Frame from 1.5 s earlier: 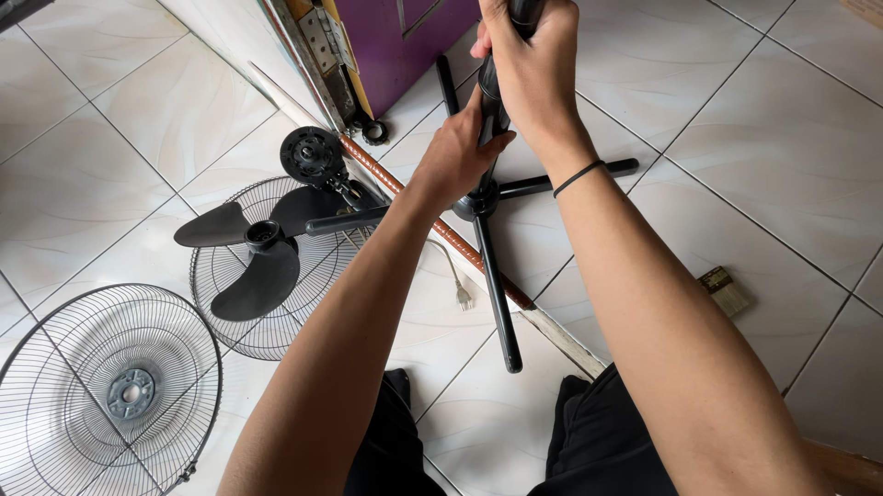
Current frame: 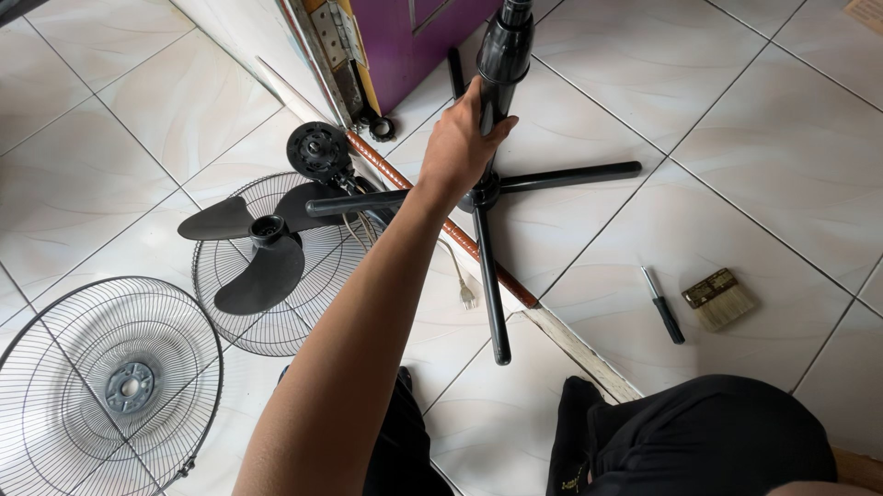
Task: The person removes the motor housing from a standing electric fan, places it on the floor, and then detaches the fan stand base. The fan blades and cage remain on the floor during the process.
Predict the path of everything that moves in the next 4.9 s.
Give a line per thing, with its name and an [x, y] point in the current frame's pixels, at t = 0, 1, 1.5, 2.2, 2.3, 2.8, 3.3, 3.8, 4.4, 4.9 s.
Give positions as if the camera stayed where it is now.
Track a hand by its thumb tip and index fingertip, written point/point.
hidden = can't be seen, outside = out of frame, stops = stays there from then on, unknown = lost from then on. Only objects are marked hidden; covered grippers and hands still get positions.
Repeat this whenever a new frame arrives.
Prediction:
left hand: [518, 121]/[492, 86] [519, 125]/[490, 87] [520, 128]/[490, 98] [515, 140]/[493, 103] [515, 139]/[491, 101] [511, 149]/[493, 104] [512, 149]/[495, 110] [521, 148]/[490, 119] [519, 152]/[494, 136] [512, 166]/[495, 125]
right hand: [507, 471]/[532, 433] [516, 14]/outside [497, 6]/[494, 30] outside/[505, 46] outside/[501, 44] [479, 3]/[487, 49] [483, 1]/[486, 45] outside/[486, 52] outside/[509, 55] outside/[494, 49]

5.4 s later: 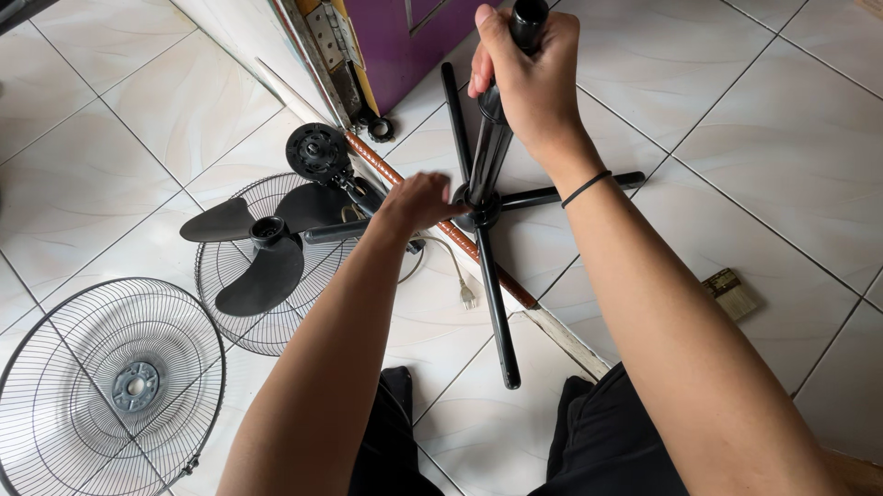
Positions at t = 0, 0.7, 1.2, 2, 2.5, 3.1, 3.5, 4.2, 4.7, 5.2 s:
left hand: [469, 214]/[441, 203] [492, 186]/[466, 116] [518, 135]/[497, 108] [510, 137]/[491, 86] [509, 142]/[481, 119] [509, 141]/[485, 96] [504, 145]/[482, 76] [499, 168]/[483, 116] [505, 166]/[477, 131] [494, 178]/[472, 147]
right hand: [479, 7]/[483, 70] outside/[477, 49] [487, 4]/[496, 57] outside/[479, 54] [472, 1]/[481, 56] outside/[486, 52] outside/[481, 44] outside/[474, 46] outside/[479, 50] outside/[492, 41]

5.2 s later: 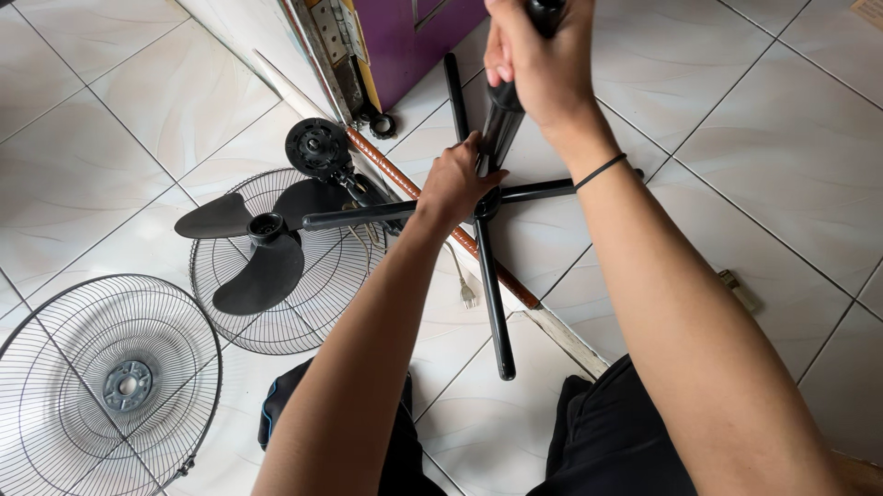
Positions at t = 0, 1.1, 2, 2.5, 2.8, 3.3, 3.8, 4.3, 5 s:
left hand: [503, 178]/[481, 146] [502, 174]/[483, 118] [498, 174]/[492, 140] [518, 175]/[496, 148] [505, 176]/[496, 140] [514, 182]/[488, 146] [510, 179]/[491, 160] [507, 181]/[495, 165] [511, 178]/[498, 150]
right hand: outside/[510, 40] outside/[492, 51] outside/[483, 53] [496, 5]/[504, 51] outside/[501, 41] outside/[512, 55] outside/[512, 46] outside/[517, 49] outside/[507, 46]

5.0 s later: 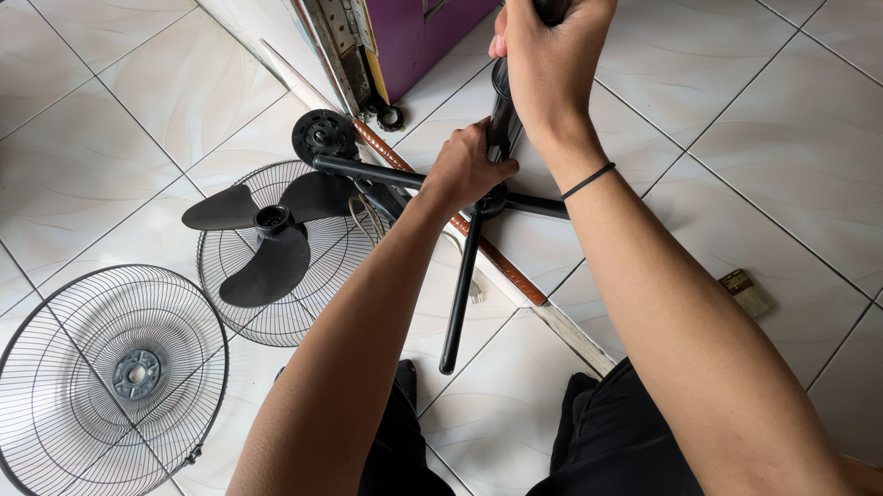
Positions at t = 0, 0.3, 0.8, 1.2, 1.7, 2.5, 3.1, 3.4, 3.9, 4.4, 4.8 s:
left hand: [514, 170]/[501, 142] [508, 168]/[499, 141] [506, 166]/[496, 148] [507, 168]/[497, 152] [508, 166]/[497, 149] [519, 164]/[497, 134] [522, 158]/[498, 133] [522, 154]/[497, 132] [526, 159]/[494, 142] [520, 158]/[499, 144] [512, 166]/[492, 111]
right hand: outside/[512, 31] outside/[499, 24] outside/[504, 36] outside/[506, 35] outside/[512, 29] outside/[523, 42] outside/[528, 45] outside/[505, 37] outside/[516, 43] outside/[519, 45] outside/[507, 37]

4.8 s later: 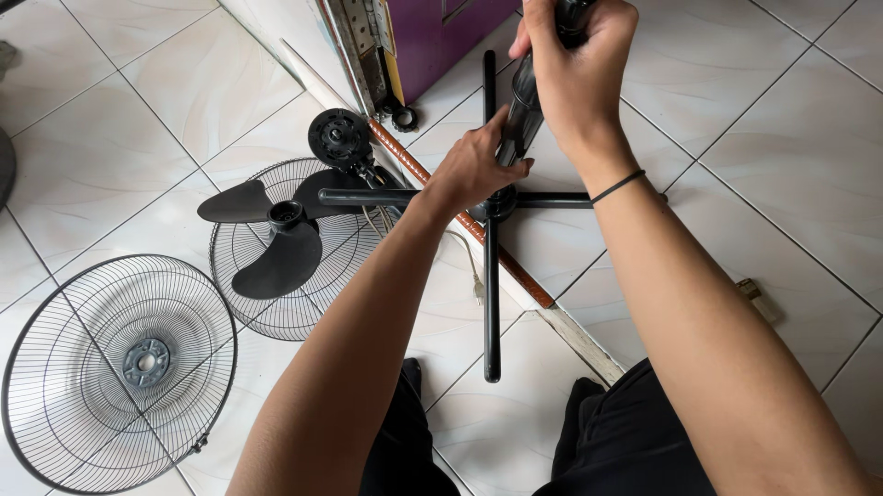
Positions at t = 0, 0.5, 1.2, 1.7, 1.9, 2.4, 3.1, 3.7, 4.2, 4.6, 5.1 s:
left hand: [525, 168]/[507, 113] [532, 158]/[506, 157] [531, 151]/[508, 150] [529, 148]/[504, 141] [531, 147]/[502, 141] [528, 152]/[499, 133] [518, 158]/[495, 118] [519, 165]/[501, 119] [529, 159]/[500, 123] [525, 158]/[508, 135] [526, 159]/[507, 137]
right hand: outside/[529, 39] outside/[544, 51] outside/[515, 34] [512, 18]/[519, 28] outside/[523, 7] outside/[523, 5] [511, 14]/[516, 24] outside/[542, 31] outside/[535, 25] outside/[520, 25] outside/[526, 44]

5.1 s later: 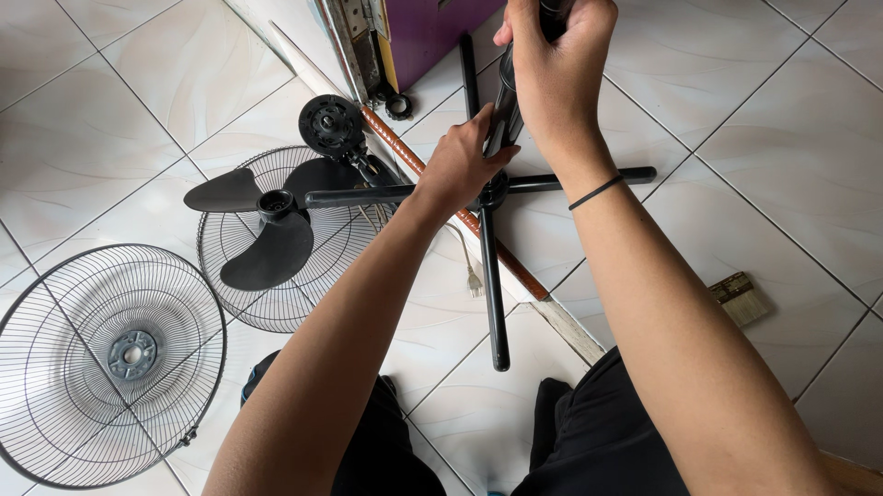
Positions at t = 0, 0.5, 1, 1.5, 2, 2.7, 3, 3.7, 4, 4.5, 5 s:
left hand: [515, 153]/[497, 129] [514, 154]/[494, 127] [515, 155]/[495, 123] [519, 152]/[488, 104] [523, 150]/[498, 128] [520, 156]/[494, 105] [523, 149]/[500, 86] [514, 145]/[496, 108] [526, 144]/[500, 122] [524, 157]/[498, 131] [514, 158]/[508, 121]
right hand: outside/[511, 34] outside/[510, 33] outside/[511, 36] outside/[510, 30] outside/[524, 40] outside/[534, 42] outside/[520, 27] outside/[517, 28] outside/[525, 42] outside/[533, 35] outside/[521, 28]

